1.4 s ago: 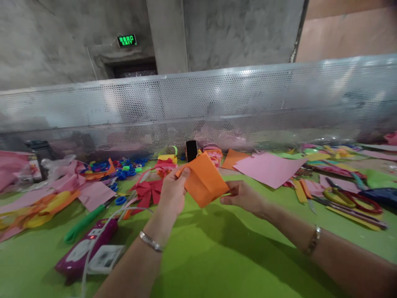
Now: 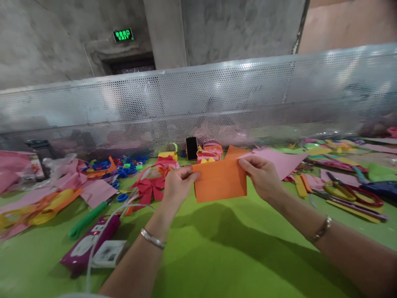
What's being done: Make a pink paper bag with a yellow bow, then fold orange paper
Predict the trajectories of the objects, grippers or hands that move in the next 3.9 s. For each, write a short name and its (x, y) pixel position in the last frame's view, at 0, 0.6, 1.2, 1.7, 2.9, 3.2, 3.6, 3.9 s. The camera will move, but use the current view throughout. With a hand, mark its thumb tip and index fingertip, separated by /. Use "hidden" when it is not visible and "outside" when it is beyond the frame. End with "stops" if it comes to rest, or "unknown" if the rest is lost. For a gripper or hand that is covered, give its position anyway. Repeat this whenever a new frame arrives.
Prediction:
creased orange paper sheet: (220, 180) (208, 177) (203, 179) (211, 183) (223, 183) (211, 176) (227, 144) (229, 216)
left hand: (199, 173)/(200, 175) (189, 167)/(190, 164) (189, 166)/(192, 163) (191, 167)/(191, 166) (198, 172)/(200, 173) (187, 171)/(189, 173) (184, 163)/(179, 162) (207, 200)/(205, 189)
right hand: (238, 161)/(239, 166) (237, 163)/(234, 158) (231, 174)/(231, 175) (234, 164)/(233, 159) (239, 159)/(244, 170) (234, 163)/(237, 177) (241, 151)/(245, 160) (252, 228)/(254, 238)

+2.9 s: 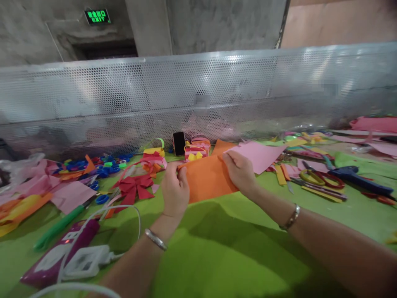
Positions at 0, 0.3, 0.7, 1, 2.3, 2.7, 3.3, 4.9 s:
creased orange paper sheet: (208, 178) (197, 172) (212, 138) (215, 210) (227, 227) stops
left hand: (183, 168)/(185, 169) (172, 168)/(174, 170) (168, 160)/(164, 159) (192, 196)/(191, 186) (220, 269)/(220, 275) (219, 259)/(216, 269) (221, 256)/(218, 262) outside/(221, 267)
right hand: (224, 153)/(229, 164) (219, 158)/(223, 171) (225, 145)/(229, 154) (236, 220)/(239, 229) (255, 249)/(249, 258) (256, 245)/(256, 261) (258, 247)/(264, 263) (257, 291)/(246, 257)

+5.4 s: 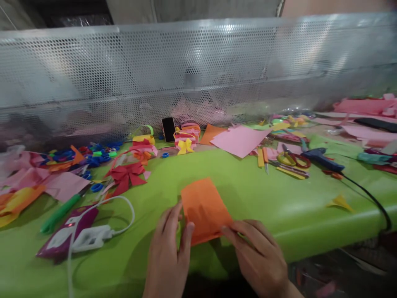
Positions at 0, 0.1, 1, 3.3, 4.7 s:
creased orange paper sheet: (206, 210) (209, 209) (201, 218) (193, 220) (196, 205)
left hand: (190, 223)/(182, 205) (191, 222)/(179, 204) (164, 220)/(178, 220) (182, 240)/(191, 228) (178, 224)/(188, 212)
right hand: (235, 232)/(221, 231) (238, 235)/(224, 231) (230, 226)/(228, 224) (222, 259)/(213, 234) (216, 228)/(207, 213)

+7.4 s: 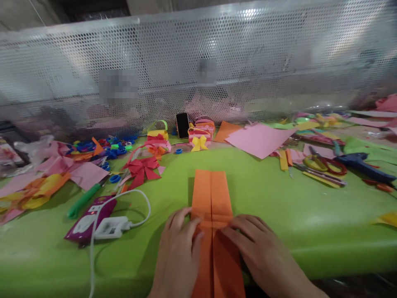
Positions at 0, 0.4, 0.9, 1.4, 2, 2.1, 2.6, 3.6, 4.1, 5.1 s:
creased orange paper sheet: (212, 225) (213, 229) (221, 229) (227, 226) (218, 195) (217, 195) (214, 200) (214, 198) (218, 198) (221, 200)
left hand: (196, 231)/(201, 220) (203, 241)/(201, 220) (192, 235)/(214, 228) (185, 225)/(199, 230) (178, 214)/(177, 214) (181, 214)/(178, 213) (183, 215)/(178, 203) (211, 257)/(207, 225) (203, 240)/(198, 216) (228, 236)/(229, 212)
right hand: (237, 236)/(219, 231) (216, 235)/(207, 233) (254, 226)/(245, 237) (262, 227)/(250, 229) (255, 210)/(261, 223) (254, 208)/(262, 223) (252, 207)/(256, 217) (241, 237)/(231, 224) (255, 237)/(245, 222) (283, 267)/(274, 255)

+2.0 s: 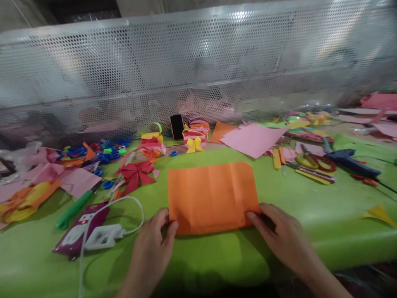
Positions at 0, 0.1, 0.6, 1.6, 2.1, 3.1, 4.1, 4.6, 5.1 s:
left hand: (173, 220)/(172, 219) (176, 219)/(174, 219) (179, 220)/(173, 208) (207, 262)/(203, 230) (199, 245)/(194, 221) (223, 240)/(224, 215) (233, 281)/(242, 273) (241, 272)/(234, 237) (238, 267)/(230, 240)
right hand: (250, 211)/(256, 224) (248, 210)/(257, 224) (247, 209)/(252, 219) (236, 240)/(227, 227) (251, 239)/(240, 224) (278, 269)/(269, 256) (268, 250)/(265, 249) (254, 227)/(249, 235) (241, 214)/(240, 224)

